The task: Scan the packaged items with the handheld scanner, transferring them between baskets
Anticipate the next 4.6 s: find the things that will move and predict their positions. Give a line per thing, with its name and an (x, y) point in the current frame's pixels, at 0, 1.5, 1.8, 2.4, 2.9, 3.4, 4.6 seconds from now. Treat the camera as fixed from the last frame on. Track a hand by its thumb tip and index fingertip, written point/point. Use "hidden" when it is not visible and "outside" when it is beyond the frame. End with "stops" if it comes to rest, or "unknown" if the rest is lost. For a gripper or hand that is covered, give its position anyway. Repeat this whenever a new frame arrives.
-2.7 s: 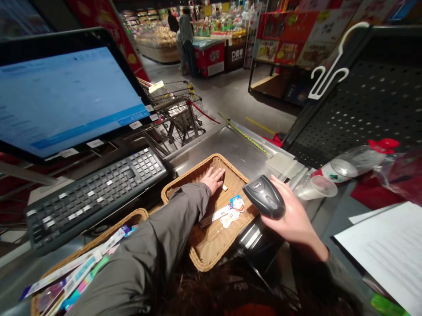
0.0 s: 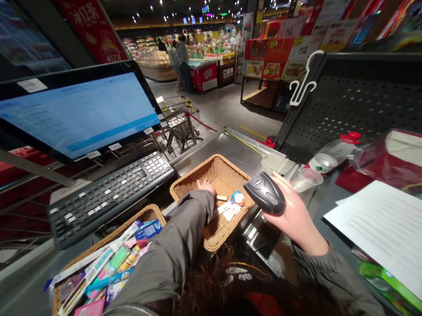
black handheld barcode scanner: (266, 193) (263, 185) (262, 185) (253, 191) (196, 245) (151, 304) (186, 262)
small tan stick packet: (222, 198) (220, 187) (219, 183) (220, 170) (155, 189) (102, 230) (130, 258)
left hand: (221, 193)/(220, 188) (224, 193)/(220, 189) (221, 191)/(217, 187) (212, 175)/(217, 170) (133, 202)/(137, 192) (67, 255)/(76, 237) (115, 275)/(116, 258)
right hand: (262, 205)/(262, 182) (260, 197)/(260, 176) (260, 196)/(260, 176) (251, 204)/(249, 181) (197, 261)/(181, 234) outside/(129, 299) (189, 283)/(175, 256)

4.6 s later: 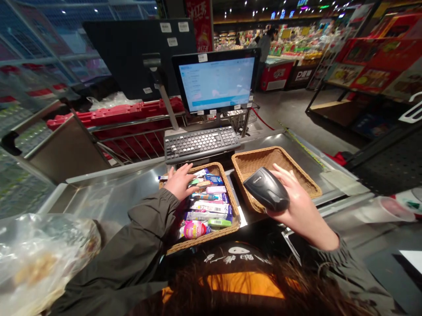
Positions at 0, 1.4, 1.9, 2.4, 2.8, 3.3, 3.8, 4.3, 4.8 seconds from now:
black handheld barcode scanner: (267, 190) (335, 171) (330, 172) (288, 178) (265, 188) (257, 192) (248, 192) (262, 183) (324, 178)
long white and purple packet: hidden (270, 189) (286, 140) (244, 137) (221, 144) (206, 161) (192, 177) (196, 175) hidden
left hand: (196, 188)/(196, 179) (269, 188)/(267, 188) (279, 144)/(274, 147) (233, 144)/(229, 149) (208, 153)/(206, 159) (195, 168)/(193, 172) (182, 200)/(180, 203) (196, 192)/(198, 191) (259, 191)/(263, 182)
right hand: (264, 203)/(260, 182) (326, 180)/(333, 162) (321, 181)/(329, 161) (287, 192)/(284, 169) (264, 200)/(258, 179) (258, 205)/(251, 186) (249, 207)/(241, 187) (261, 198)/(258, 177) (314, 189)/(321, 169)

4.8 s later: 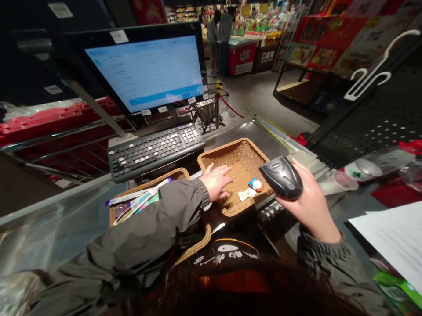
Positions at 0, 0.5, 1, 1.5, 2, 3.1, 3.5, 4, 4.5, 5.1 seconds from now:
black handheld barcode scanner: (282, 178) (291, 170) (292, 166) (294, 166) (291, 168) (268, 179) (224, 204) (191, 222) (186, 230) (189, 234)
small white and pink packet: (246, 194) (246, 194) (246, 194) (250, 189) (239, 186) (229, 143) (181, 154) (142, 172) (139, 181) (136, 216)
left hand: (227, 196)/(231, 184) (241, 201)/(246, 194) (250, 190)/(250, 188) (244, 195)/(248, 190) (230, 187)/(235, 179) (218, 150)/(216, 140) (167, 166)/(163, 154) (129, 187)/(122, 173) (124, 198)/(119, 187) (134, 228)/(127, 221)
right hand: (274, 191)/(279, 168) (286, 181)/(289, 161) (286, 178)/(290, 159) (288, 178)/(292, 158) (285, 179)/(289, 159) (263, 193)/(263, 169) (226, 217)/(216, 199) (198, 235)/(177, 219) (193, 244)/(174, 226) (196, 247)/(177, 228)

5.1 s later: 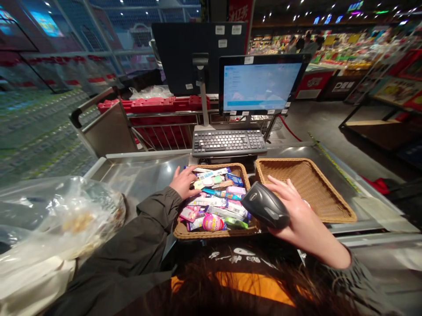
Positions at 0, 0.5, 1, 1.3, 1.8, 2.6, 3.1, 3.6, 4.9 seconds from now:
black handheld barcode scanner: (266, 206) (306, 198) (405, 219) (413, 216) (392, 204) (386, 203) (389, 202) (390, 204) (289, 205)
round blue cartoon packet with white back: (310, 201) (310, 201) (310, 201) (308, 203) (287, 189) (277, 187) (284, 186) (283, 182) (233, 160)
left hand: (200, 191)/(196, 183) (240, 185)/(241, 173) (291, 201)/(306, 195) (294, 212)/(308, 202) (288, 191)/(288, 188) (269, 192)/(272, 187) (281, 190)/(279, 193) (278, 193)/(277, 196) (226, 177)/(229, 150)
right hand: (268, 220)/(257, 197) (307, 213)/(302, 192) (389, 228)/(406, 206) (398, 224)/(415, 203) (381, 213)/(391, 192) (374, 212)/(386, 191) (378, 212)/(389, 192) (381, 214)/(391, 194) (285, 218)/(278, 192)

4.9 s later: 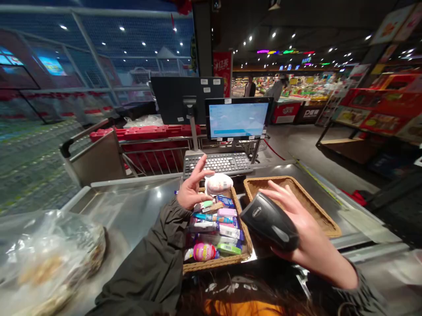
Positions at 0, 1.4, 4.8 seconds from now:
black handheld barcode scanner: (269, 221) (257, 233) hidden
rectangular wicker basket: (291, 205) (291, 205) (397, 183)
rectangular wicker basket: (214, 228) (214, 228) (263, 211)
round blue cartoon packet with white back: (219, 183) (208, 216) hidden
left hand: (213, 198)/(216, 173) (204, 217)/(203, 205) (239, 211)/(233, 203)
right hand: (268, 235)/(258, 209) (257, 249)/(250, 217) outside

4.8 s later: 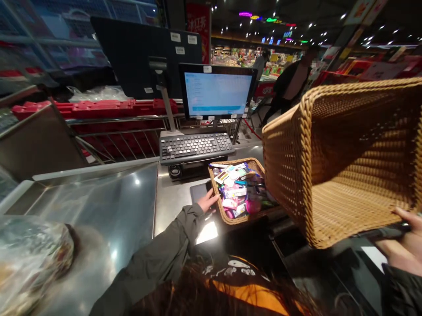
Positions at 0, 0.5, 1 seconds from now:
black handheld barcode scanner: hidden (294, 194) (238, 207)
rectangular wicker basket: (349, 158) (165, 177) (128, 234)
left hand: (220, 192)/(215, 185) (89, 287)/(129, 218) (96, 262)/(106, 248)
right hand: (384, 203)/(360, 198) (270, 190)/(264, 187) (228, 212)/(227, 207)

